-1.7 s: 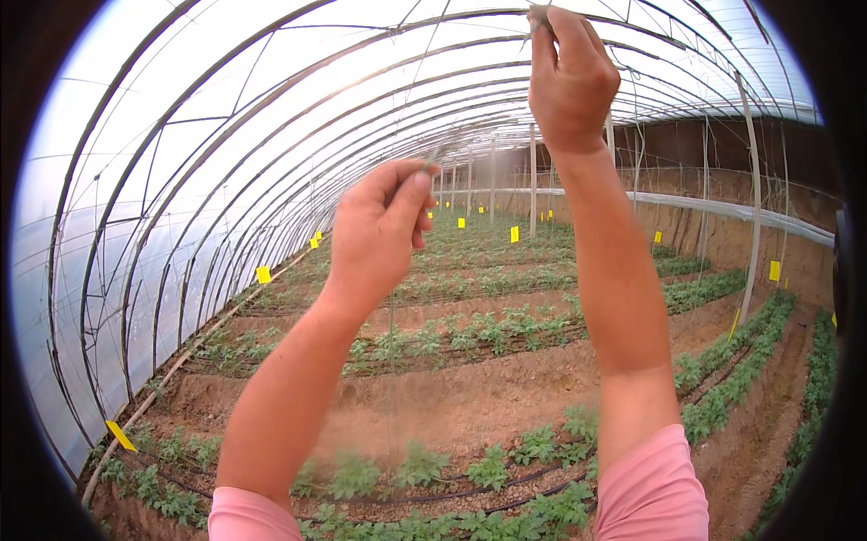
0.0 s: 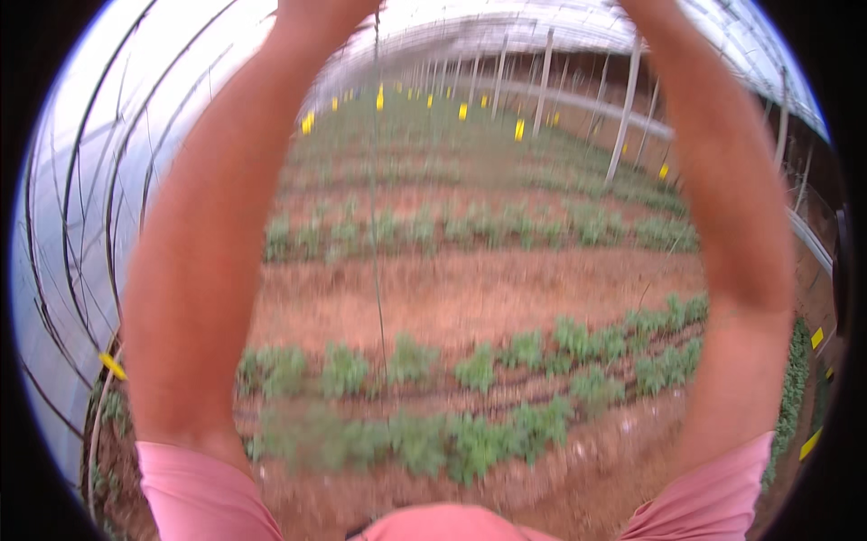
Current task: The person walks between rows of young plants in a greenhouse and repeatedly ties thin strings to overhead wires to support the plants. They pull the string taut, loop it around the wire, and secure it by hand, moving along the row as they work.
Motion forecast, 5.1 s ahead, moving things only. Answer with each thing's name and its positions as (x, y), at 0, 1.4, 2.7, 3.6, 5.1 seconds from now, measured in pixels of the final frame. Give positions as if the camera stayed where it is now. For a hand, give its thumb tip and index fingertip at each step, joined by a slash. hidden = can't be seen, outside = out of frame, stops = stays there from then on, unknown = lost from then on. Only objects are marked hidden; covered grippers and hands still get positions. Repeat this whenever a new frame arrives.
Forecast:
thin green string: (375, 230) (430, 57) hidden hidden hidden
thin green string: hidden hidden (428, 446) (366, 344) (392, 505)
left hand: outside outside (330, 497)/(331, 498) unknown
right hand: outside outside (550, 341)/(550, 338) (363, 368)/(373, 354) (383, 512)/(395, 499)

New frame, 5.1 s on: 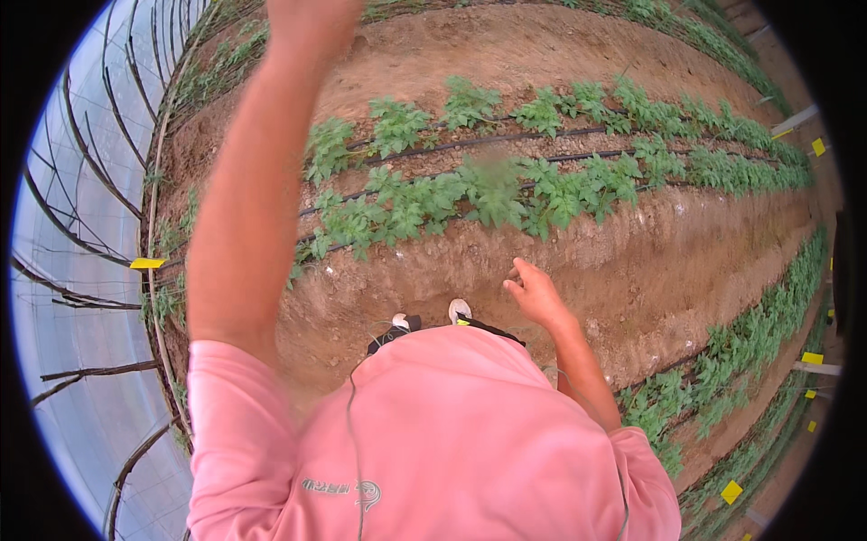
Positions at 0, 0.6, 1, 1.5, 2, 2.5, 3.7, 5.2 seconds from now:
thin green string: (512, 272) (390, 241) (326, 237) (272, 247) (229, 269) (355, 228) (511, 175) (452, 265)
left hand: outside (400, 284)/(400, 286) (314, 264)/(309, 214) (230, 290)/(260, 275) (246, 283)/(270, 272) (317, 291)/(324, 287) (264, 385)/(264, 384) unknown
right hand: (506, 283)/(513, 263) (359, 214)/(329, 183) (338, 245)/(333, 239) (306, 272)/(313, 222) (196, 254)/(170, 201) outside (616, 125)/(613, 142) (456, 266)/(470, 257)

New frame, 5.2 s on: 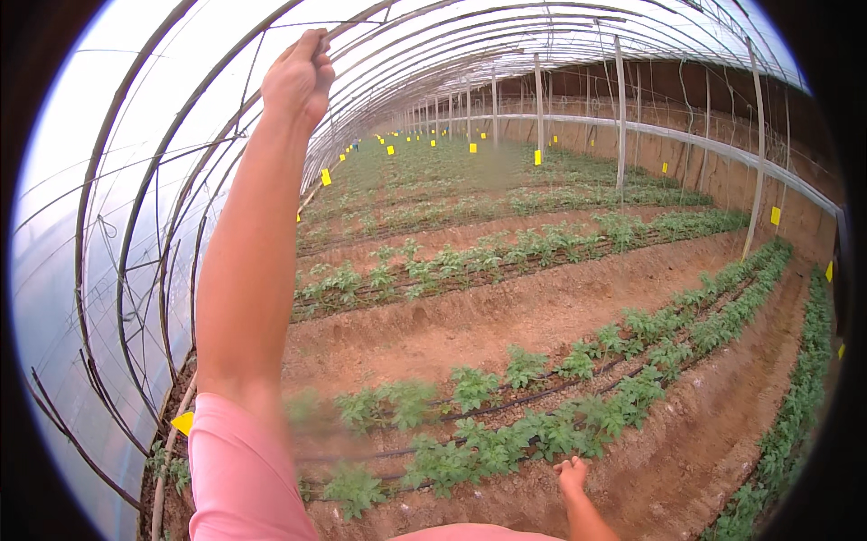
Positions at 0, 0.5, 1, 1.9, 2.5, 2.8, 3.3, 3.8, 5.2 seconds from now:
thin green string: (559, 465) (569, 468) (561, 470) (399, 510) (334, 524) (330, 526) outside (492, 451) hidden
right hand: (564, 463)/(571, 457) (576, 459)/(572, 464) (565, 463)/(568, 458) (420, 446)/(425, 466) (324, 529)/(331, 512) (347, 509)/(358, 499) (563, 420)/(560, 423) (542, 419)/(540, 425) (129, 267)/(137, 263)

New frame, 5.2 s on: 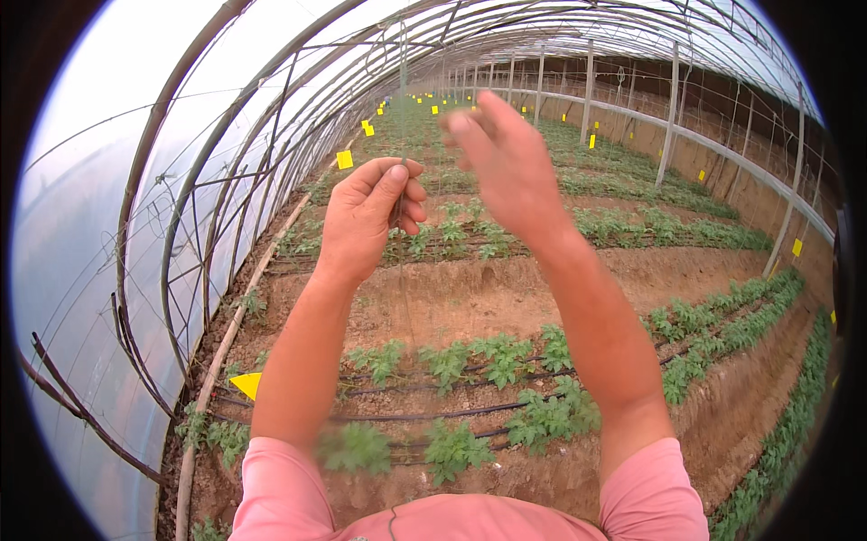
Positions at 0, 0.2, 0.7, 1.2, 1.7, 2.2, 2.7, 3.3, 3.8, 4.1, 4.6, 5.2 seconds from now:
thin green string: (404, 135) (398, 133) (370, 116) (384, 152) (390, 154) (388, 195) (384, 393) (395, 489) (389, 508) (476, 459) (523, 432) (573, 349)
left hand: (401, 168)/(419, 171) (386, 168)/(407, 175) (329, 179)/(348, 192) (364, 191)/(381, 192) (387, 172)/(406, 172) (386, 225)/(413, 223) (385, 421)/(394, 425) (361, 485)/(365, 489) (256, 499)/(260, 500) (445, 472)/(440, 459) (445, 433)/(450, 441) (568, 348)/(560, 352)
right hand: (465, 126)/(462, 128) (408, 61)/(406, 61) (477, 54)/(471, 44) (475, 238)/(475, 228) (469, 324)/(472, 314) (506, 320)/(505, 322) (458, 373)/(464, 374) (443, 494)/(435, 491) (499, 486)/(493, 482) (493, 466)/(487, 461) (590, 430)/(583, 426) (577, 361)/(576, 343)

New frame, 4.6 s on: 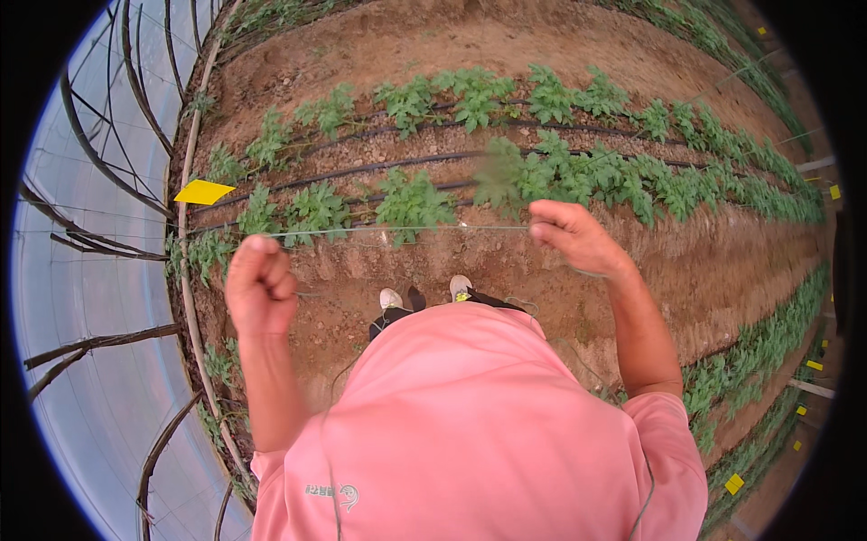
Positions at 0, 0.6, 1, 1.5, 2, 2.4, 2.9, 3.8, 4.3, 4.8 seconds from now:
thin green string: (400, 229) (415, 88) hidden hidden hidden hidden hidden hidden (276, 45) (350, 51)
left hand: (266, 242)/(272, 253) (376, 86)/(372, 94) unknown
right hand: (532, 235)/(525, 224) (435, 117)/(430, 73) unknown

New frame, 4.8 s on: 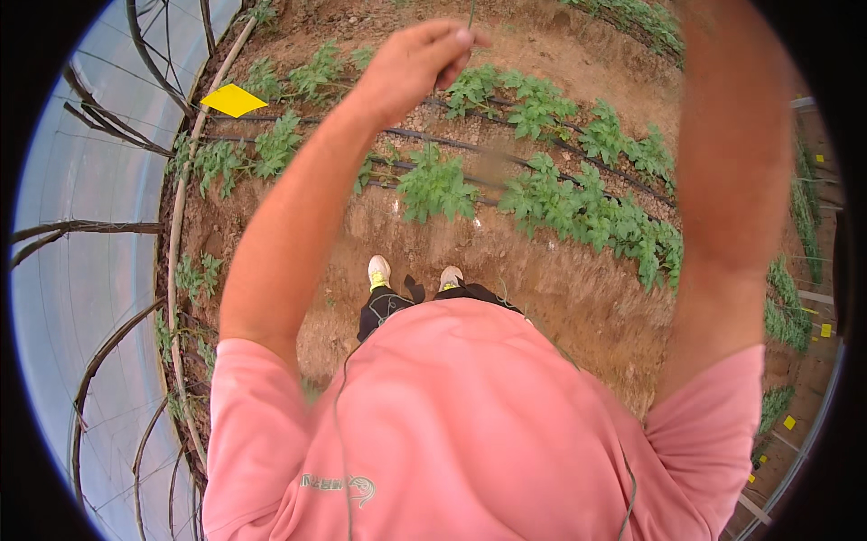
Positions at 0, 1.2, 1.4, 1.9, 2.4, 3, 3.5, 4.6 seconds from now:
small leafy plant shoot: hidden (390, 157) (390, 157) (390, 157) (386, 154) (417, 148) (421, 154) (370, 237)
left hand: (463, 42)/(476, 53) (345, 262)/(347, 253) (327, 272)/(327, 265) (316, 276)/(317, 266) (313, 270)/(311, 264) (311, 267)/(309, 262) (312, 271)/(310, 260) (246, 204)/(247, 196)

